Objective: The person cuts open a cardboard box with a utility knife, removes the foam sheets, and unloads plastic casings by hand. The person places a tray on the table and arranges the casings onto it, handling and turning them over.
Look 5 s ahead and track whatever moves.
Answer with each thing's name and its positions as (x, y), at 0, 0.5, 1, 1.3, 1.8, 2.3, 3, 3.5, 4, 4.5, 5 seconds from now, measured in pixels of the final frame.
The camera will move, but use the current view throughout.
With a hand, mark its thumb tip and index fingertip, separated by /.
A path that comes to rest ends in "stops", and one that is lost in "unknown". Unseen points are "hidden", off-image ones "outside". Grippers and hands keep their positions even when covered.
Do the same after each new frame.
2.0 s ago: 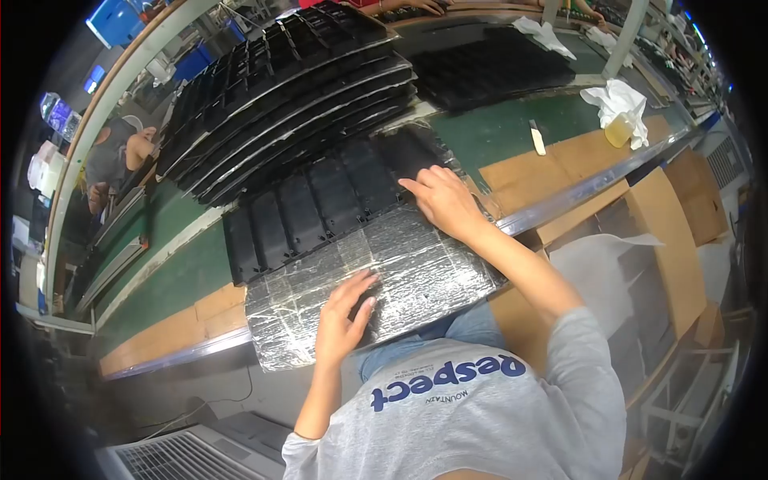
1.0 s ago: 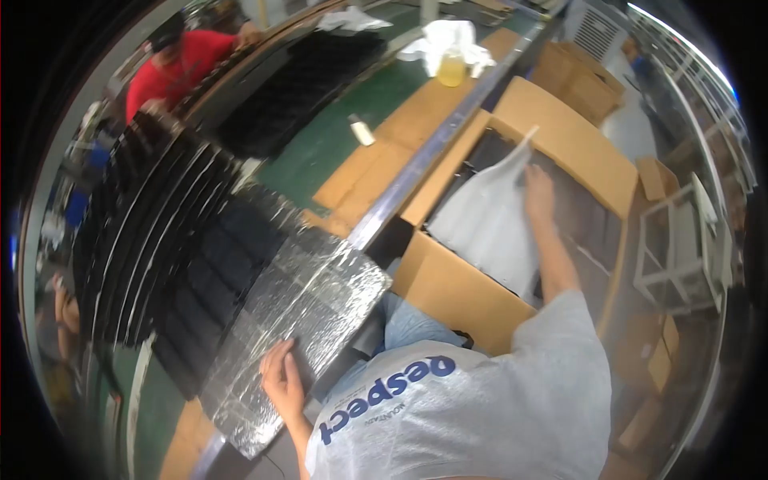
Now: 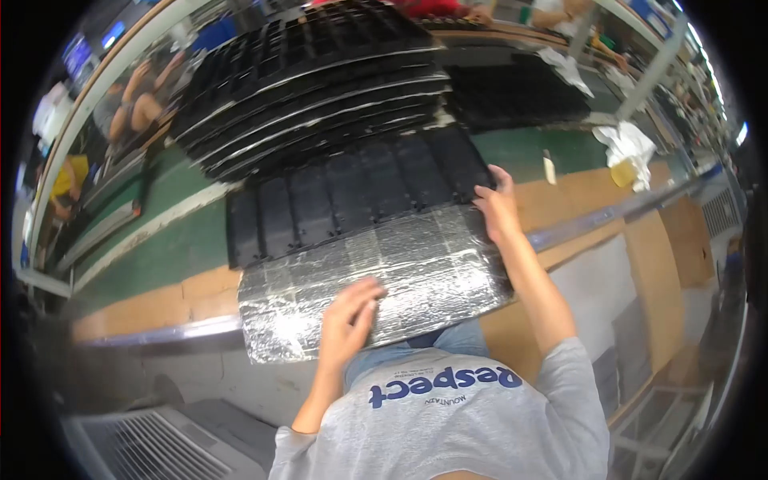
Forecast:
black plastic casing: hidden hidden hidden hidden (644, 312) (686, 333) (529, 260) (478, 265) (478, 252) stops
white foam sheet: (596, 294) (596, 294) (596, 294) (596, 294) (596, 294) (596, 294) (596, 294) (596, 294) (607, 319) (642, 323) (639, 344)
shiny tape-covered tray: (364, 238) (361, 243) (380, 230) stops
left hand: (372, 302)/(381, 292) (231, 248)/(223, 235) (234, 248)/(225, 233) (223, 240)/(213, 231) (213, 245)/(199, 232) (461, 281)/(474, 270) (496, 303)/(502, 267) (463, 303)/(484, 272) (477, 291)/(489, 260) (569, 321)/(588, 302) (611, 373)/(639, 341)
right hand: (478, 188)/(492, 165) (476, 192)/(482, 169) (481, 195)/(490, 166) (597, 272)/(609, 260) (646, 323)/(655, 313) (683, 348)/(695, 329) (556, 301)/(551, 294) (508, 321)/(493, 308) (574, 317)/(596, 316) (650, 329)/(646, 325) (630, 345)/(634, 340)

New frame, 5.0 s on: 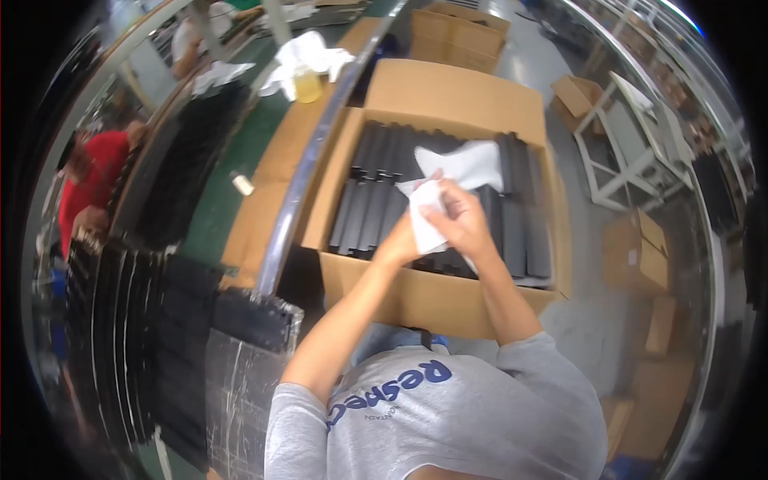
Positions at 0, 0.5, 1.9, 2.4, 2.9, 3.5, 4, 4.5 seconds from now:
black plastic casing: (474, 218) (469, 208) (388, 199) (268, 325) (240, 372) (243, 357) stops
black plastic casing: hidden hidden hidden (438, 208) (472, 190) (228, 409) (236, 398) (238, 393)
white foam sheet: (446, 186) (445, 178) (392, 218) stops
left hand: (458, 238)/(446, 181) (432, 179)/(427, 168) (328, 237)/(306, 195) (253, 350)/(218, 321) (239, 393)/(208, 381) (225, 427)/(203, 418) (240, 418)/(208, 409) (248, 415)/(217, 403)
right hand: (423, 211)/(425, 199) (472, 246)/(491, 206) (399, 213)/(393, 194) (430, 235)/(442, 207) (475, 201)/(468, 182) (233, 411)/(209, 382) (265, 318)/(244, 297) (260, 319)/(234, 299)

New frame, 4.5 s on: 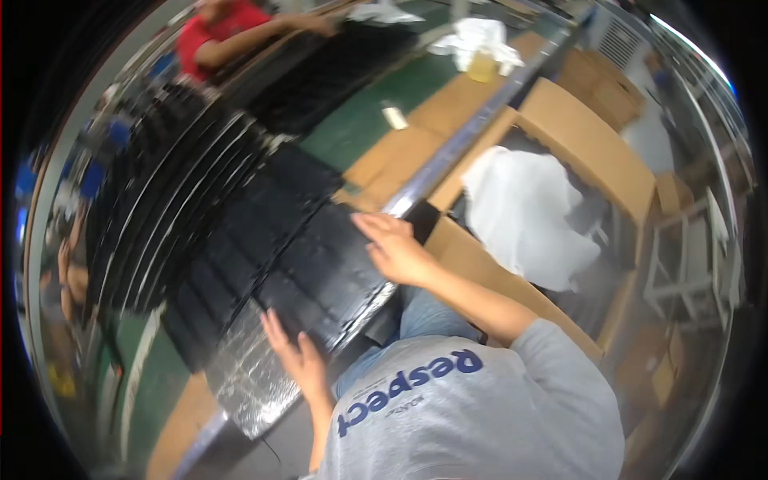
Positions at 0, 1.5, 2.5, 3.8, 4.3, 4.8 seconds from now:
white foam sheet: (526, 216) (548, 217) (578, 136) (476, 156) (477, 173) (465, 171)
left hand: (301, 338)/(275, 312) (263, 341)/(244, 322) (538, 209)/(530, 168) (481, 233)/(480, 205) (474, 257)/(485, 242) (463, 276)/(474, 261)
right hand: (373, 248)/(358, 216) (528, 226)/(543, 200) (548, 141)/(552, 129) (473, 149)/(492, 138) (474, 182)/(483, 160) (457, 168)/(461, 164)

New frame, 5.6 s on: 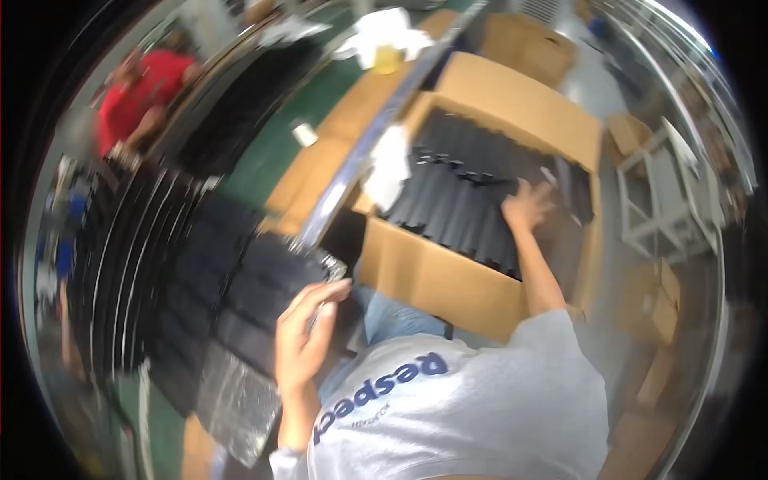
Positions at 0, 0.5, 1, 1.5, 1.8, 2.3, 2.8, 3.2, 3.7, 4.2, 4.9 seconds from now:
black plastic casing: (514, 198) (439, 186) (319, 267) (264, 292) (250, 304) (234, 392) (235, 383) stops
black plastic casing: hidden hidden hidden hidden hidden (397, 171) (290, 262) (202, 426) (228, 413) (228, 410) (229, 406)
black plastic casing: hidden hidden (573, 191) (569, 182) (568, 167) (394, 165) (275, 249) (208, 402) (213, 312) (212, 418) (221, 432)
left hand: (331, 304)/(343, 285) (346, 285)/(334, 249) (306, 293)/(282, 254) (261, 317)/(229, 286) (245, 329)/(214, 300) (235, 410)/(203, 394) (228, 401)/(198, 397) (215, 441)/(201, 417) (221, 424)/(206, 419) (211, 434)/(188, 432) (229, 450)/(205, 446)
right hand: (515, 197)/(524, 181) (470, 207)/(473, 164) (534, 165)/(545, 150) (572, 186)/(575, 183) (573, 180)/(574, 171) (419, 181)/(417, 168) (307, 267)/(294, 246) (207, 403)/(201, 395) (221, 323)/(217, 340) (225, 428)/(211, 406) (301, 283)/(283, 245)

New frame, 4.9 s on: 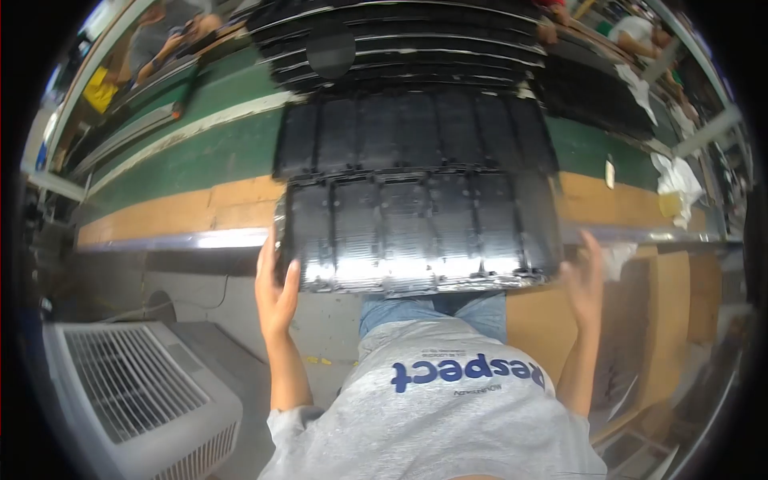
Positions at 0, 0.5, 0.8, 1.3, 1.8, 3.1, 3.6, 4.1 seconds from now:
left hand: (299, 263)/(276, 228) (341, 292)/(304, 237) (260, 253)/(258, 239) (269, 241)/(280, 230) (259, 264)/(256, 246) (255, 240)/(261, 227) (621, 334)/(636, 303) (594, 359)/(611, 342)
right hand: (563, 264)/(583, 232) (527, 286)/(558, 241) (560, 270)/(576, 243) (578, 262)/(576, 240) (570, 262)/(564, 240) (583, 262)/(576, 241) (720, 310)/(727, 299) (711, 389)/(714, 392)

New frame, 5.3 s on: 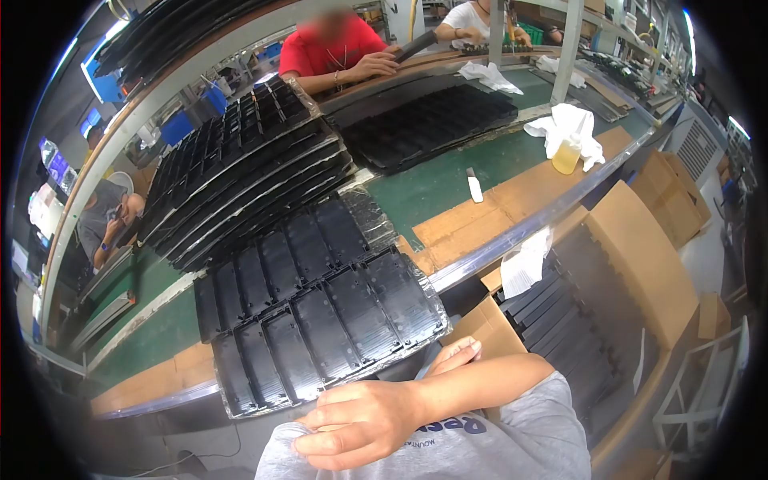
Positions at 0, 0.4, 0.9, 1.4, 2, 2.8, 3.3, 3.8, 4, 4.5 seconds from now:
black plastic casing: (406, 299) (406, 299) (406, 299) (406, 299) (406, 299) (406, 299) (406, 299) (406, 299) (412, 286) (460, 254)
left hand: (473, 342)/(480, 359) (477, 340)/(485, 352) (475, 341)/(483, 347) (472, 346)/(480, 350) (471, 347)/(486, 357) (471, 378)/(491, 373) (456, 374)/(476, 366) (449, 390)/(469, 377) (449, 386)/(469, 373) (404, 334)/(416, 324)

